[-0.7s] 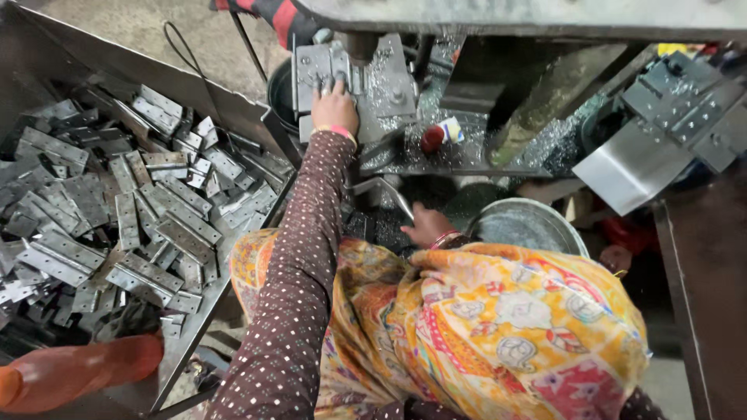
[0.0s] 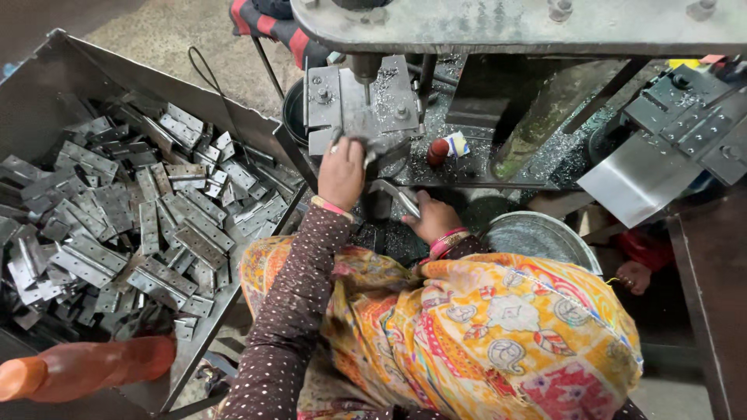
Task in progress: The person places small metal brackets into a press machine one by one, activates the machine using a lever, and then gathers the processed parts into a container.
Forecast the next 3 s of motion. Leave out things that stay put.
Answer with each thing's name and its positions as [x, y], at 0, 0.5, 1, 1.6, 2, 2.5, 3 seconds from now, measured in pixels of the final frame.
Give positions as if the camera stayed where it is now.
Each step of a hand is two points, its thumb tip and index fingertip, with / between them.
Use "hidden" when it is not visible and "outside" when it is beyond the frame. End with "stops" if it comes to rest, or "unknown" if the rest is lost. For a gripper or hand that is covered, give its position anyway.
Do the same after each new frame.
steel hinge bracket: [364, 146] [338, 131] [363, 123] [363, 124] [364, 105] [361, 98] [363, 95]
bent metal machine lever: [398, 197] [399, 196] [400, 202] [404, 212] [404, 204] [401, 200] [402, 198]
left hand: [359, 157]/[358, 147] [344, 159]/[327, 137] [373, 151]/[361, 129] [371, 150]/[359, 131] [366, 132]/[360, 124] [369, 132]/[363, 126] [363, 128]/[360, 120]
right hand: [404, 219]/[419, 201] [403, 225]/[420, 207] [407, 228]/[423, 217] [410, 236]/[422, 225] [409, 231]/[422, 218] stops

